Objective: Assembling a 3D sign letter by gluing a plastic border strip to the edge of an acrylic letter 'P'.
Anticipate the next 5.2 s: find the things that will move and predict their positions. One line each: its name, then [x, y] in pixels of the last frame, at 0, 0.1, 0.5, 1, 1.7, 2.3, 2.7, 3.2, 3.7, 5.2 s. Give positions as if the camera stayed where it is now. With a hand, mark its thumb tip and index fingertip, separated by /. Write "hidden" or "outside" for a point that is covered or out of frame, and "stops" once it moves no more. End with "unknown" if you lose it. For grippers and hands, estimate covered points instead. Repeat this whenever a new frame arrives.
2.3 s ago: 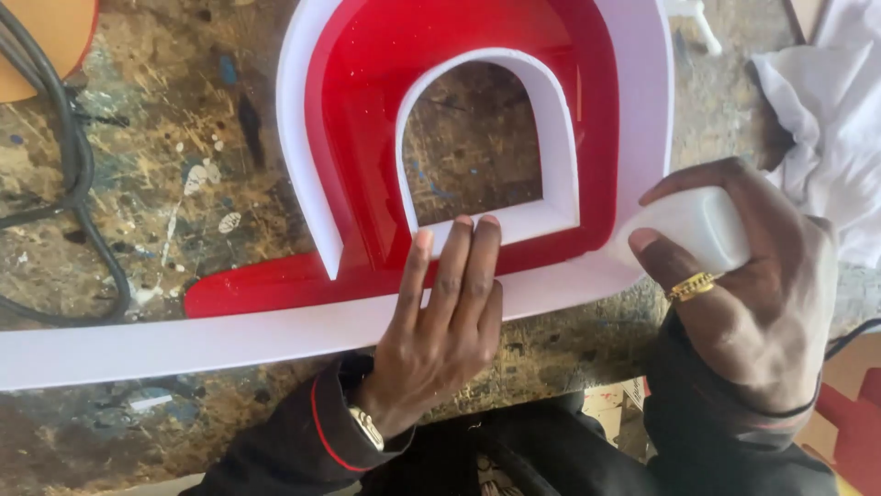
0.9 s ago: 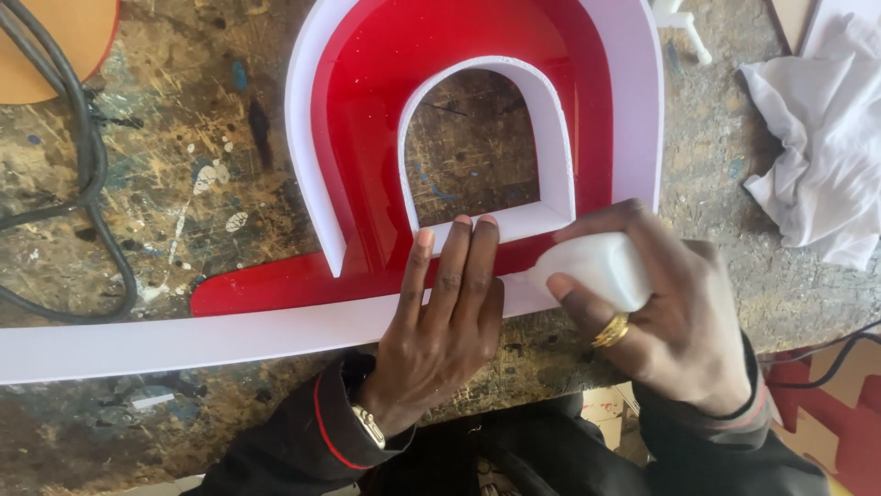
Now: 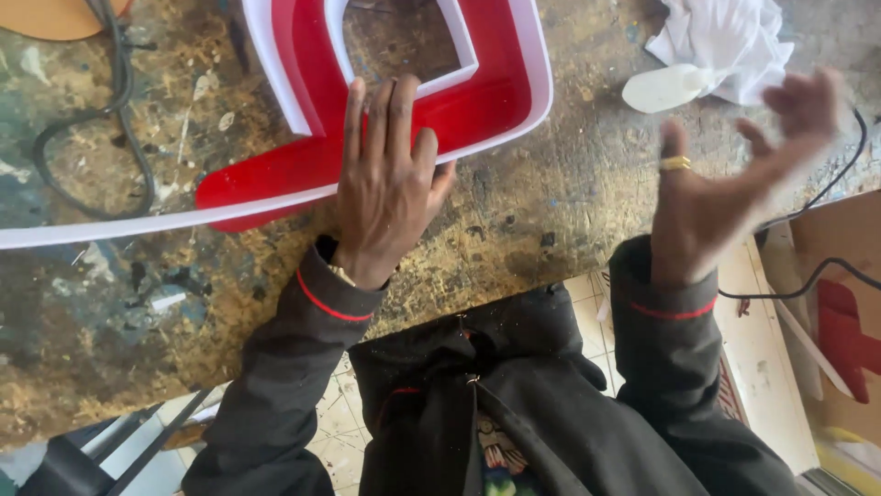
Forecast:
red acrylic letter P: [328, 96] [325, 97] [327, 109] [328, 106] [331, 107] [332, 112] [333, 111] [331, 114] [328, 108] [335, 139]
white plastic border strip: [296, 198] [294, 199] [298, 196] [299, 194] [300, 196] [303, 197] [304, 196] [302, 197] [297, 199] [316, 225]
left hand: [448, 153]/[418, 143] [443, 148]/[419, 145] [448, 148]/[420, 134] [449, 149]/[419, 134] [453, 148]/[419, 136] [455, 151]/[422, 139] [440, 143]/[418, 142] [440, 141]/[413, 145] [434, 144]/[416, 141] [438, 154]/[421, 165]
right hand: [672, 115]/[821, 74] [722, 136]/[849, 138] [502, 136]/[508, 128] [494, 129]/[518, 121] [501, 135]/[514, 122] [496, 135]/[516, 125] [483, 134]/[520, 123] [497, 124]/[515, 116] [486, 134]/[517, 125] [491, 138]/[508, 122]

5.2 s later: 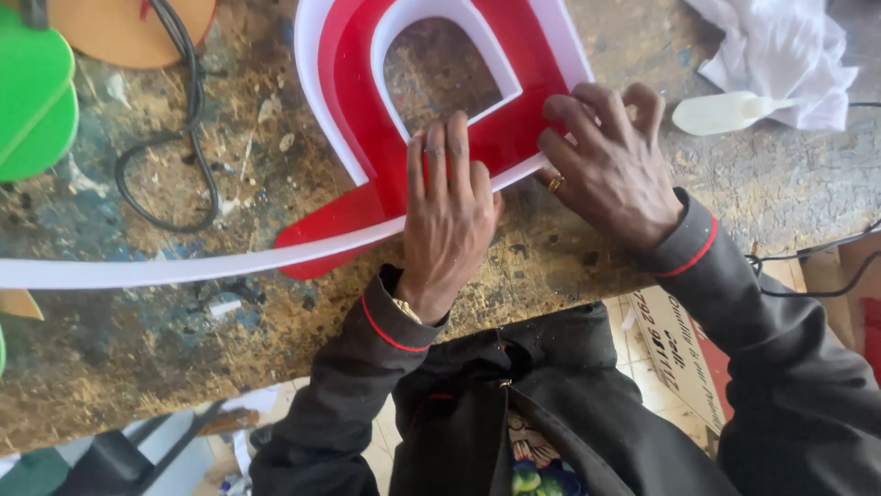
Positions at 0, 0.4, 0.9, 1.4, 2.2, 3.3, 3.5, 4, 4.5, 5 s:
red acrylic letter P: [387, 154] [384, 146] [385, 145] [395, 156] [393, 158] [390, 152] [390, 153] [393, 159] [399, 164] [401, 172]
white plastic border strip: [366, 236] [365, 235] [355, 239] [335, 263] [359, 252] [356, 251] [356, 251] [360, 251] stops
translucent glue bottle: [719, 113] [719, 113] [719, 113] [719, 113] [719, 113] [719, 113] [719, 113] [696, 119] [561, 99] [554, 106]
left hand: [486, 171]/[469, 181] [485, 165]/[470, 174] [442, 186]/[453, 192] [437, 207]/[428, 214] [460, 195]/[452, 196] [468, 200]/[450, 199] [457, 197]/[451, 201] [460, 199]/[446, 208] [449, 195]/[446, 204] [446, 197]/[446, 208]
right hand: [537, 154]/[557, 141] [540, 152]/[523, 162] [551, 163]/[530, 167] [552, 162]/[528, 166] [551, 160]/[528, 168] [714, 154]/[728, 149] [704, 138]/[818, 110] [693, 135]/[719, 89] [528, 111]/[544, 95] [524, 122]/[542, 94]

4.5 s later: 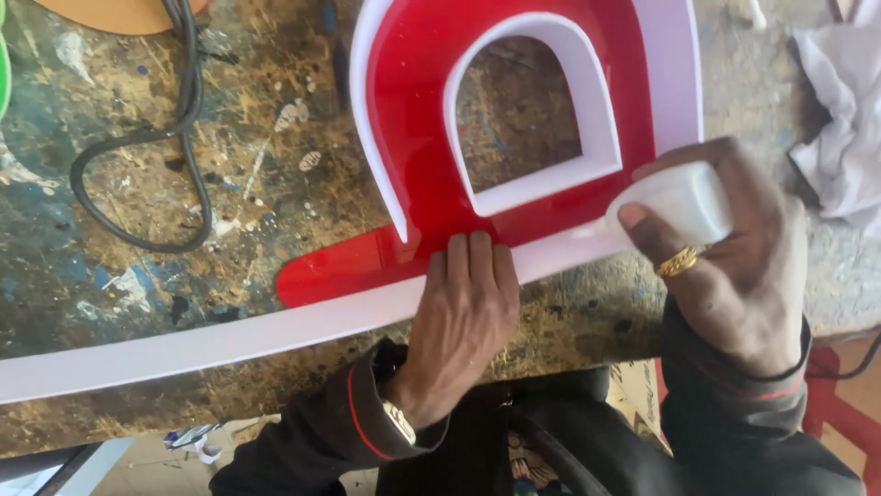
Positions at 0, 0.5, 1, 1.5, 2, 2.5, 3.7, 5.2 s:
red acrylic letter P: [439, 209] [439, 216] [440, 213] [439, 211] [432, 208] [431, 203] [462, 195] [465, 188]
white plastic border strip: [385, 304] [387, 303] [388, 302] [388, 302] [377, 309] [379, 311] [418, 305] [359, 350]
translucent glue bottle: [672, 207] [653, 202] [622, 205] [595, 208] [692, 200] [813, 208] [806, 198] [806, 198]
left hand: [494, 258]/[487, 263] [490, 257]/[488, 270] [497, 255]/[488, 271] [498, 256]/[493, 273] [487, 255]/[484, 274] [486, 255]/[480, 272] [514, 225]/[521, 250] [457, 270]/[449, 275]
right hand: [631, 213]/[644, 187] [613, 211]/[634, 176] [579, 215]/[607, 187] [562, 215]/[582, 194] [651, 201]/[687, 202] [782, 207]/[861, 192] [588, 213]/[608, 263] [591, 213]/[609, 260]

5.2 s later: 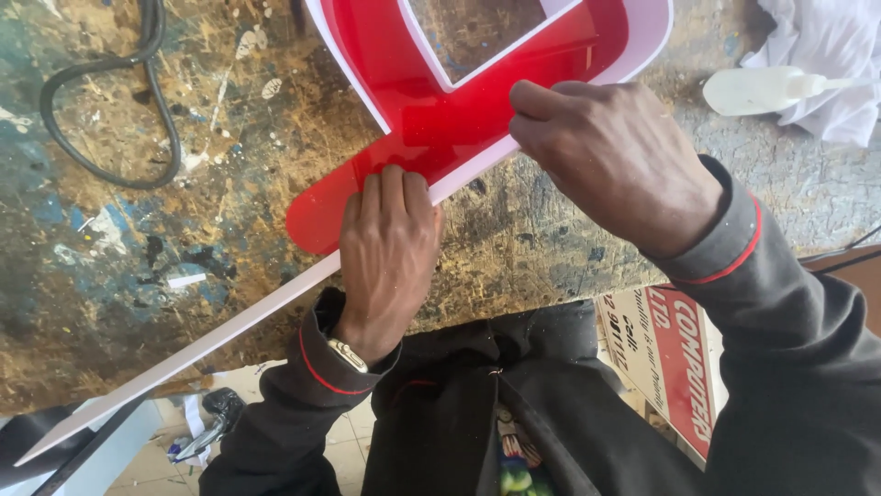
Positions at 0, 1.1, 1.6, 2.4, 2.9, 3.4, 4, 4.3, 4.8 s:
red acrylic letter P: [420, 99] [418, 99] [415, 99] [422, 109] [440, 122] [441, 118] stops
translucent glue bottle: [757, 91] [757, 91] [757, 91] [736, 106] [576, 52] [496, 85] [503, 73] [451, 109] [529, 61]
right hand: [545, 117]/[563, 156] [543, 114]/[567, 156] [693, 106]/[709, 116] [746, 50]/[711, 99] [555, 68]/[556, 48] [463, 96]/[474, 90] [470, 89]/[483, 85] [412, 120]/[428, 112] [490, 71]/[496, 58]

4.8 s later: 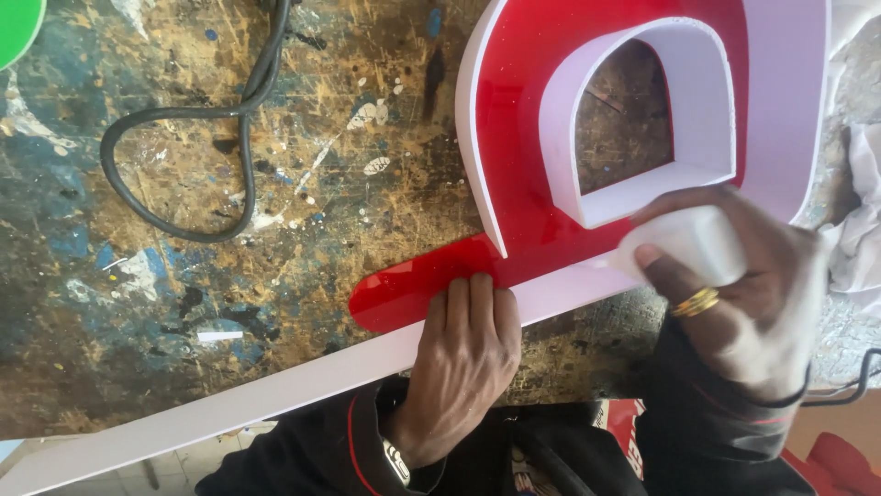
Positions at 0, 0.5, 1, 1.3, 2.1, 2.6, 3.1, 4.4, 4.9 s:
red acrylic letter P: [538, 226] [534, 228] [522, 212] [518, 210] [517, 210] [535, 185] [564, 210] [564, 207] [558, 203]
white plastic border strip: [392, 351] [390, 355] [381, 354] [378, 363] [370, 361] [412, 359] [442, 384] [376, 431] [375, 426]
translucent glue bottle: [683, 248] [637, 269] [858, 222] outside [880, 247] stops
left hand: [493, 294]/[490, 314] [492, 295]/[491, 317] [489, 293]/[480, 306] [493, 291]/[486, 316] [496, 295]/[481, 305] [533, 273]/[519, 280] [529, 282]/[529, 291] [474, 323]/[465, 330] [472, 323]/[459, 331]
right hand: [643, 249]/[639, 222] [607, 277]/[590, 251] [828, 221]/[825, 176] outside [810, 242]/[811, 211] [801, 112]/[794, 80] [619, 309]/[604, 305] [601, 306]/[582, 316] [597, 297]/[579, 306]

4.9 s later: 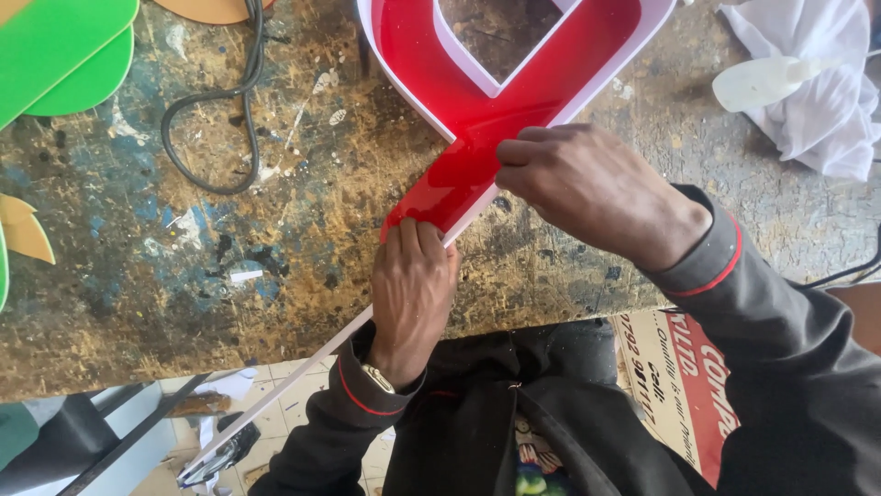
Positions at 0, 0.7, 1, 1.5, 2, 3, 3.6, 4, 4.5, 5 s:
red acrylic letter P: [474, 110] [468, 112] [472, 111] [489, 112] [478, 107] [480, 108] [482, 106] [470, 111] [486, 112] [520, 121]
white plastic border strip: [361, 320] [355, 319] [359, 318] [365, 313] [366, 312] [366, 312] [365, 313] [360, 315] [371, 322] [395, 308]
translucent glue bottle: [758, 83] [755, 84] [755, 86] [538, 87] [466, 115] [446, 130] [465, 143] [702, 138] [717, 162] [743, 164]
left hand: [439, 238]/[430, 247] [438, 239]/[426, 249] [447, 243]/[426, 246] [430, 244]/[427, 248] [429, 244]/[429, 249] [429, 243]/[430, 252] [433, 240]/[431, 255] [434, 236]/[422, 235] [454, 232]/[435, 237] [463, 218]/[464, 224]
right hand: [522, 177]/[511, 191] [720, 95]/[844, 61] [719, 87]/[777, 55] [515, 101]/[532, 85] [450, 131]/[463, 125] [427, 149]/[439, 145] [440, 158]/[449, 143] [699, 134]/[718, 117] [695, 165]/[755, 146] [707, 179]/[813, 156]

